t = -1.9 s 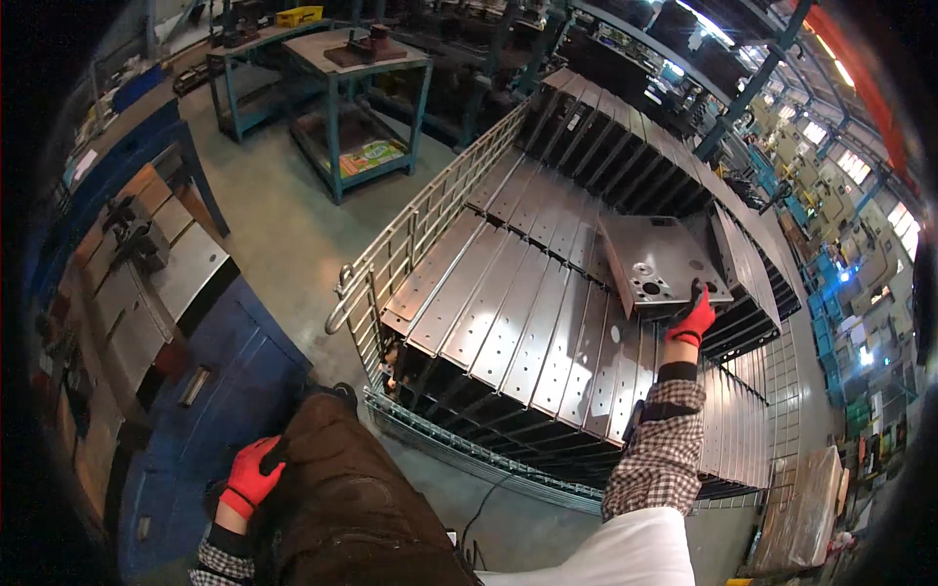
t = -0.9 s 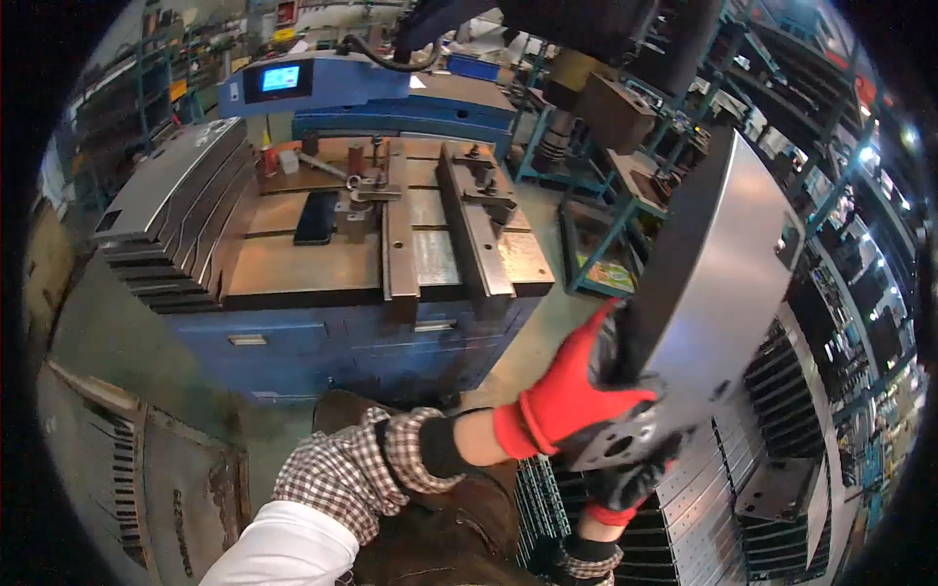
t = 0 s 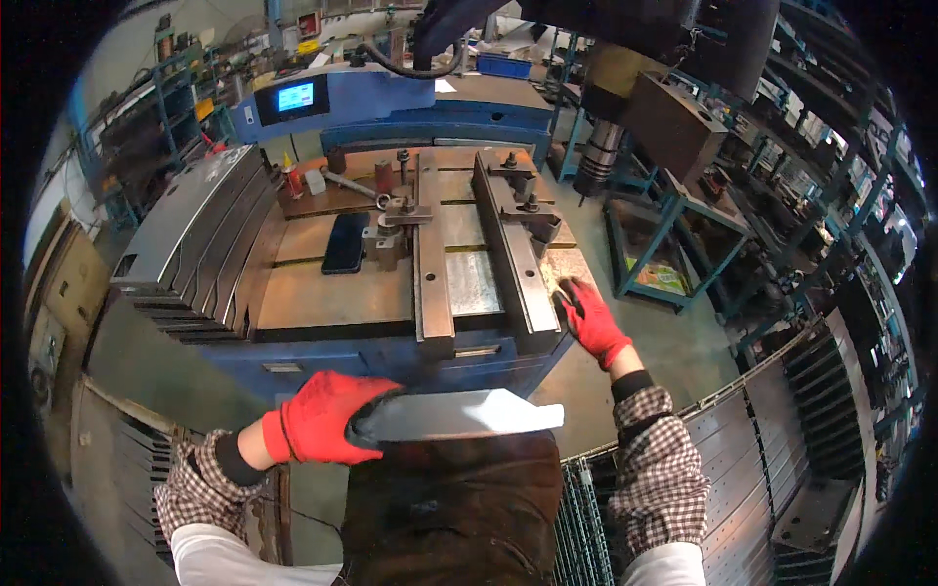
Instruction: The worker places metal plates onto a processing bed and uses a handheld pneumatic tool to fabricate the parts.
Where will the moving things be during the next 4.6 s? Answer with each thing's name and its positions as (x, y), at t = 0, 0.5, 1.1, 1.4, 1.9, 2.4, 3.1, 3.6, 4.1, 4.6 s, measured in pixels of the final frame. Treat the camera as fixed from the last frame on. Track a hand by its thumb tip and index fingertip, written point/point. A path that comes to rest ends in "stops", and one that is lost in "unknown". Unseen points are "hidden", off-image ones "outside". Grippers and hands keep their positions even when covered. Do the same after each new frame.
bent steel plate with holes: (457, 418) (452, 348) (465, 352) (464, 349) (458, 348) stops
black and brass tapping tool on articulated arm: (621, 70) (621, 70) (621, 70) (621, 70) (616, 64) (621, 66) (578, 178) (566, 181) (559, 191) (553, 198)
left hand: (378, 456)/(401, 388) (441, 359)/(461, 305) (450, 357)/(470, 299) (482, 352)/(495, 303) stops
right hand: (558, 312)/(563, 285) (559, 325)/(576, 280) (523, 359)/(531, 295) (600, 300)/(622, 255) (785, 45)/(773, 7) (769, 1)/outside (698, 142)/(724, 82) (626, 157)/(663, 107) (611, 192)/(676, 117) (624, 177)/(652, 128)

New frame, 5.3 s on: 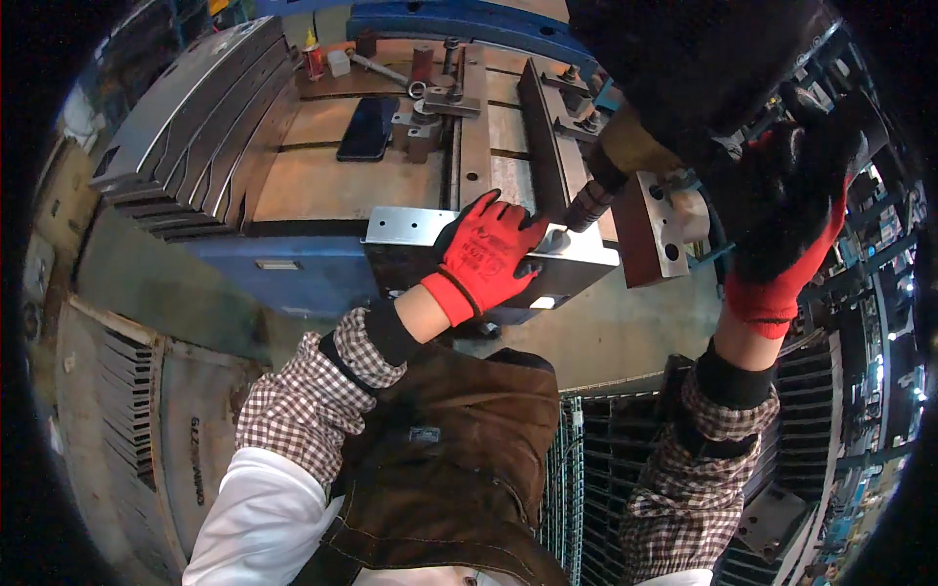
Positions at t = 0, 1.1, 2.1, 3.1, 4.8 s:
right hand: (798, 149)/(788, 104) (750, 145)/(810, 115) (592, 251)/(597, 236) (597, 248)/(593, 235) (779, 174)/(792, 122)

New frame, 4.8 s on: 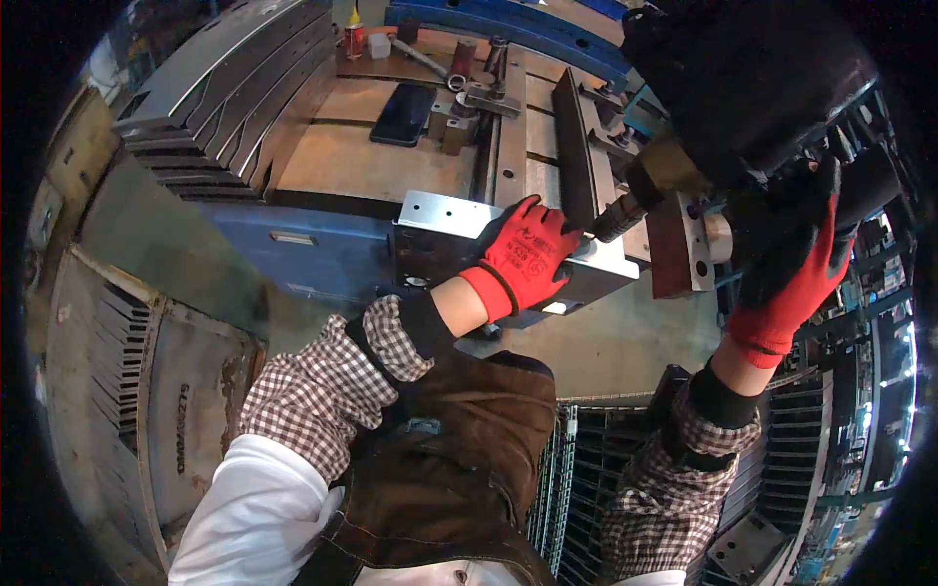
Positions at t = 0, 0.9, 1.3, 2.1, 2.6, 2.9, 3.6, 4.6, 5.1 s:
black and brass tapping tool on articulated arm: (682, 157) (683, 153) (726, 105) (589, 27) (546, 62) (544, 64) (535, 78) (511, 106) (509, 108)
left hand: (558, 278)/(575, 233) (559, 276)/(575, 233) (560, 275)/(577, 230) (566, 276)/(578, 233) (568, 273)/(572, 235) (569, 275)/(570, 244) (569, 271)/(577, 234) (561, 270)/(555, 239) (564, 268)/(555, 236)
right hand: (805, 213)/(820, 168) (792, 192)/(828, 158) (861, 140)/(863, 92) unknown

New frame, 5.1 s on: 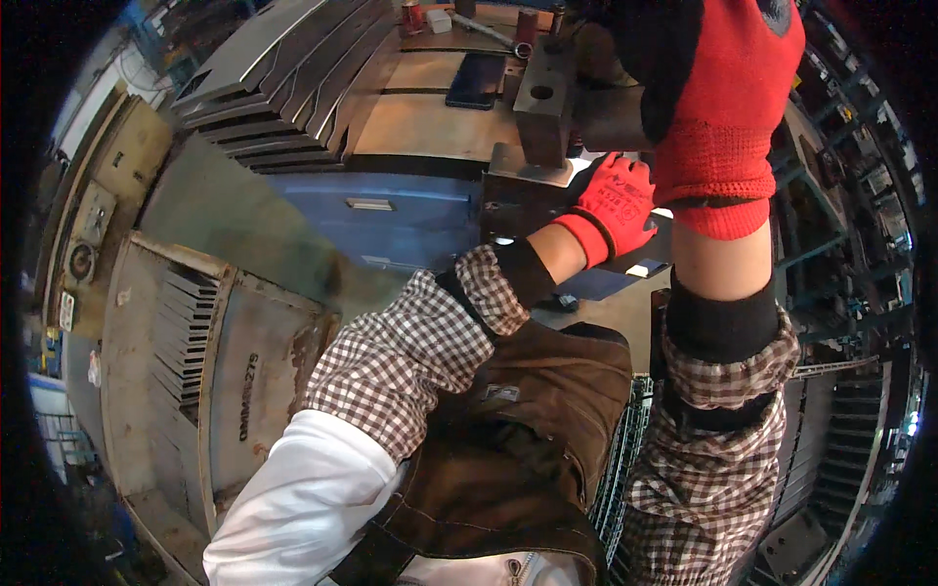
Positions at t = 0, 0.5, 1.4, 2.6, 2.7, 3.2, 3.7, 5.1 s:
left hand: (649, 227)/(638, 194) (649, 227)/(644, 201) (649, 225)/(641, 198) (650, 228)/(653, 196) (656, 233)/(657, 204) (647, 230)/(648, 198) (649, 211)/(654, 186) (636, 229)/(656, 174)

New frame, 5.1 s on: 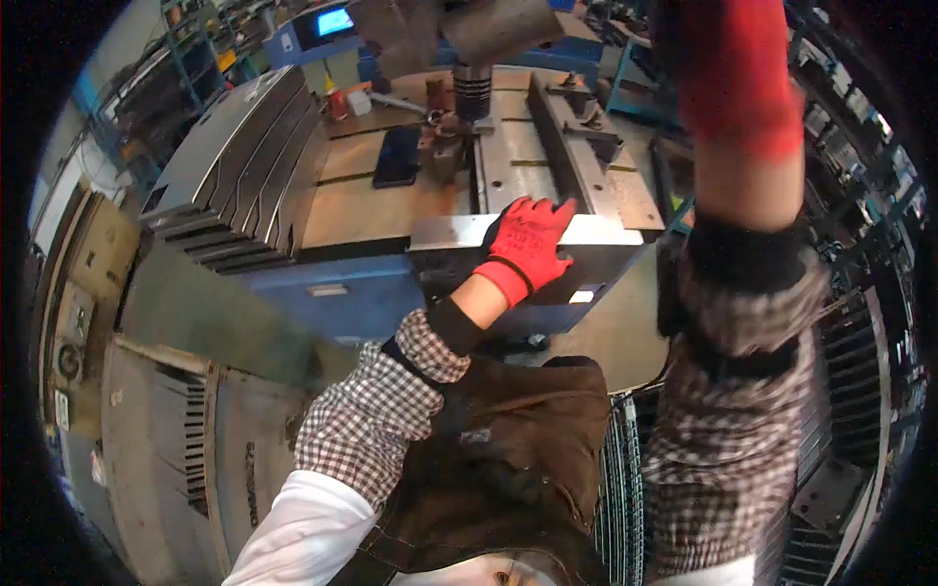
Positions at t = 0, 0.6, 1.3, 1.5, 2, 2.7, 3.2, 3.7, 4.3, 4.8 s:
bent steel plate with holes: (523, 264) (564, 283) (512, 255) (519, 263) (521, 261) (522, 261) (526, 258) (516, 268) stops
black and brass tapping tool on articulated arm: hidden outside outside outside outside outside outside (480, 93) (463, 110) (461, 112)
left hand: (557, 260)/(563, 204) (573, 295)/(580, 228) (480, 309)/(492, 302) (495, 315)/(505, 311) (564, 272)/(566, 192) (568, 260)/(566, 209) stops

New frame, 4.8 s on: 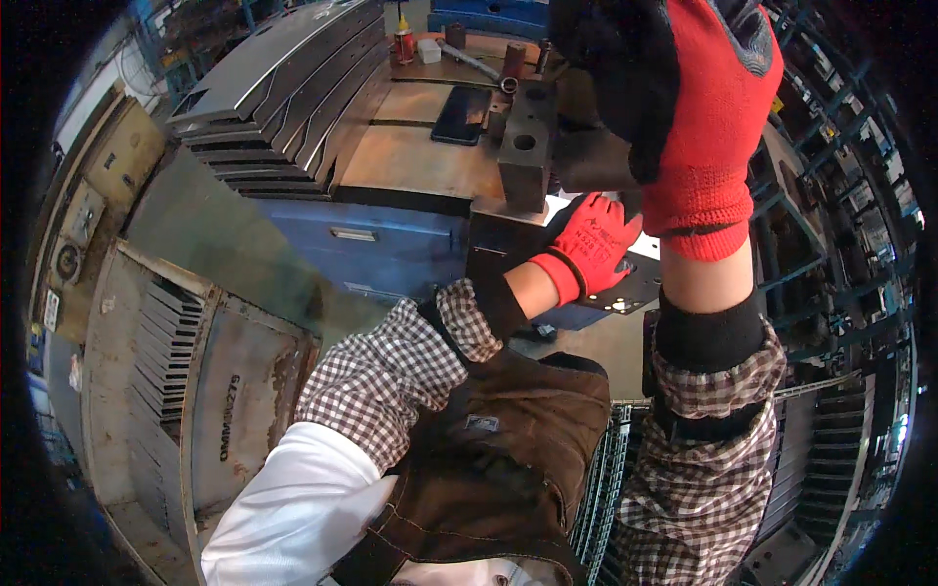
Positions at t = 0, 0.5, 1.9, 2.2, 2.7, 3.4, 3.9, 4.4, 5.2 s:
left hand: (626, 267)/(635, 222) (623, 267)/(615, 228) (622, 260)/(619, 217) (624, 265)/(625, 221) (626, 262)/(618, 227) (626, 262)/(628, 213) stops
right hand: outside outside outside (677, 53)/(709, 0) (635, 174)/(653, 147) (615, 163)/(621, 155) (618, 163)/(626, 155) (617, 163)/(623, 153) (710, 37)/outside

